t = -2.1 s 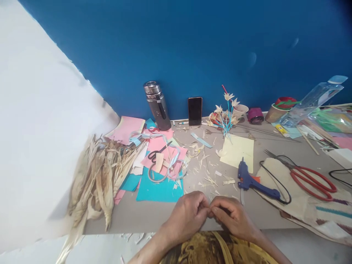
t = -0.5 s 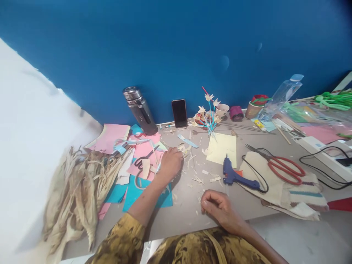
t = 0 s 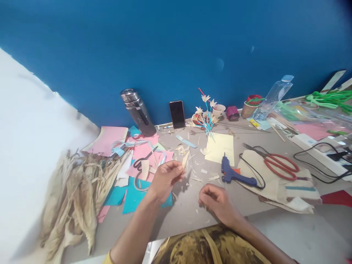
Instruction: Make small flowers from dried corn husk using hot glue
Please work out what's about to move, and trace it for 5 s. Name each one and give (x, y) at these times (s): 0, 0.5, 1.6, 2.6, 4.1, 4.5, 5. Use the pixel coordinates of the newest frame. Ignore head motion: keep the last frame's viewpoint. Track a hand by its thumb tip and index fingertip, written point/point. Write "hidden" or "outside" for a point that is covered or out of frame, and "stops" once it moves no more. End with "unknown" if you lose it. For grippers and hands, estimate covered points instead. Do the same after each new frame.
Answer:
thin corn husk strip: (185, 161) (191, 181) (194, 182) (203, 180) (211, 191) (210, 195) (212, 204)
left hand: (186, 167)/(182, 169) (192, 181)/(190, 185) (194, 183)/(193, 188) (205, 186)/(204, 195) (216, 197)/(218, 203) (219, 207)/(209, 207) (221, 213)/(216, 215)
right hand: (199, 193)/(201, 201) (194, 180)/(193, 184) (199, 186)/(198, 190) (202, 182)/(201, 183) (209, 178)/(208, 187) (203, 186)/(218, 194) (227, 201)/(208, 192)

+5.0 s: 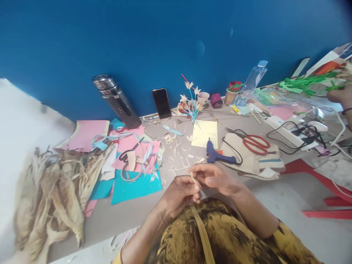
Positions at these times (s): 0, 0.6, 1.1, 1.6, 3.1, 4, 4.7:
thin corn husk strip: (195, 182) (202, 197) (193, 194) (198, 181) (194, 173) (179, 169) (183, 169)
left hand: (203, 187)/(200, 191) (204, 209)/(211, 215) (194, 197)/(197, 209) (197, 188)/(200, 197) (201, 179)/(192, 182) (176, 165)/(176, 171) (179, 172)/(184, 168)
right hand: (207, 176)/(192, 172) (196, 204)/(207, 209) (190, 186)/(202, 196) (203, 174)/(192, 169) (185, 160)/(198, 168) (182, 168)/(183, 170) (182, 168)/(183, 174)

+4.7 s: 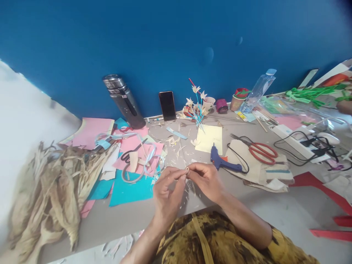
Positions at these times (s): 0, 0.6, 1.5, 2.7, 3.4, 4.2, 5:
thin corn husk strip: (187, 173) (187, 177) (187, 179) (191, 183) (190, 186) (193, 191) (193, 190)
left hand: (183, 176)/(189, 173) (183, 178)/(185, 182) (182, 178)/(188, 177) (186, 181)/(189, 186) (188, 183)/(187, 189) (195, 188)/(193, 192) (197, 187)/(192, 186)
right hand: (186, 172)/(186, 179) (189, 173)/(188, 180) (191, 176)/(186, 181) (193, 180)/(189, 184) (196, 185)/(197, 191) (196, 188)/(201, 196) (193, 188)/(201, 196)

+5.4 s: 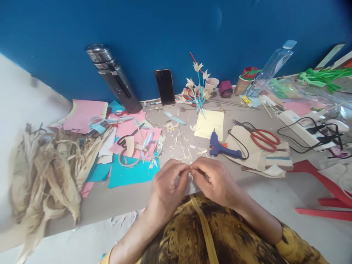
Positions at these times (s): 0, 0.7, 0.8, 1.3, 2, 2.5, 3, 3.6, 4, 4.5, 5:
thin corn husk strip: (190, 172) (192, 174) (192, 175) (191, 177) (191, 175) (185, 167) (179, 171) (182, 172) (182, 171) (181, 174) (184, 175)
left hand: (186, 170)/(193, 172) (189, 169)/(194, 173) (190, 170)/(195, 173) (186, 173)/(190, 181) (189, 171)/(190, 178) (185, 163)/(184, 169) (174, 157)/(174, 164) (179, 164)/(183, 170) (171, 160)/(178, 163) (175, 163)/(174, 173) (178, 173)/(184, 164)
right hand: (195, 170)/(193, 177) (197, 170)/(196, 179) (198, 170)/(196, 179) (197, 175)/(202, 187) (195, 174)/(198, 185) (188, 169)/(189, 178) (180, 176)/(185, 183) (183, 177)/(187, 186) (185, 177)/(188, 186) (184, 181)/(189, 189) (186, 181)/(193, 191)

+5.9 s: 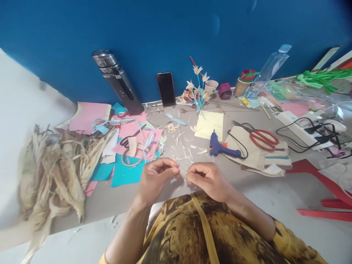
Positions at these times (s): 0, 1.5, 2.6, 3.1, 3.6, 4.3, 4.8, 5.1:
thin corn husk strip: (183, 175) (182, 161) (187, 166) stops
left hand: (177, 167)/(176, 165) (181, 166)/(180, 169) (188, 169)/(185, 174) (187, 169)/(185, 174) (190, 169)/(189, 175) (191, 170)/(190, 176) (189, 167)/(187, 174) (189, 166)/(188, 173)
right hand: (186, 175)/(191, 186) (180, 157)/(179, 157) (189, 160)/(186, 159) (186, 161)/(184, 162) (186, 163)/(188, 168) (196, 158)/(197, 166) (192, 160)/(189, 162) (194, 156)/(194, 162)

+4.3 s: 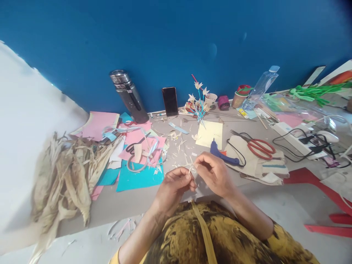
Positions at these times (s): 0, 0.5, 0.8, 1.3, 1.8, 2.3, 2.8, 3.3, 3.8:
thin corn husk strip: (191, 170) (191, 171) (191, 171) (185, 167) (189, 167) (191, 167) (187, 162) (198, 161) (213, 169)
red-handled scissors: (256, 146) (256, 146) (256, 146) (256, 146) (252, 144) (252, 142) (256, 152) (263, 170) (241, 172)
left hand: (193, 175)/(192, 181) (191, 172)/(189, 179) (191, 172)/(190, 178) (187, 170)/(187, 173) (185, 167)/(188, 170) (189, 165)/(192, 168) (190, 163)/(188, 167) (201, 164)/(199, 165) (213, 174)/(212, 167)
right hand: (197, 164)/(198, 171) (194, 166)/(191, 168) (196, 163)/(196, 168) (228, 156)/(227, 158) (254, 150)/(254, 147) (254, 149)/(258, 148) unknown

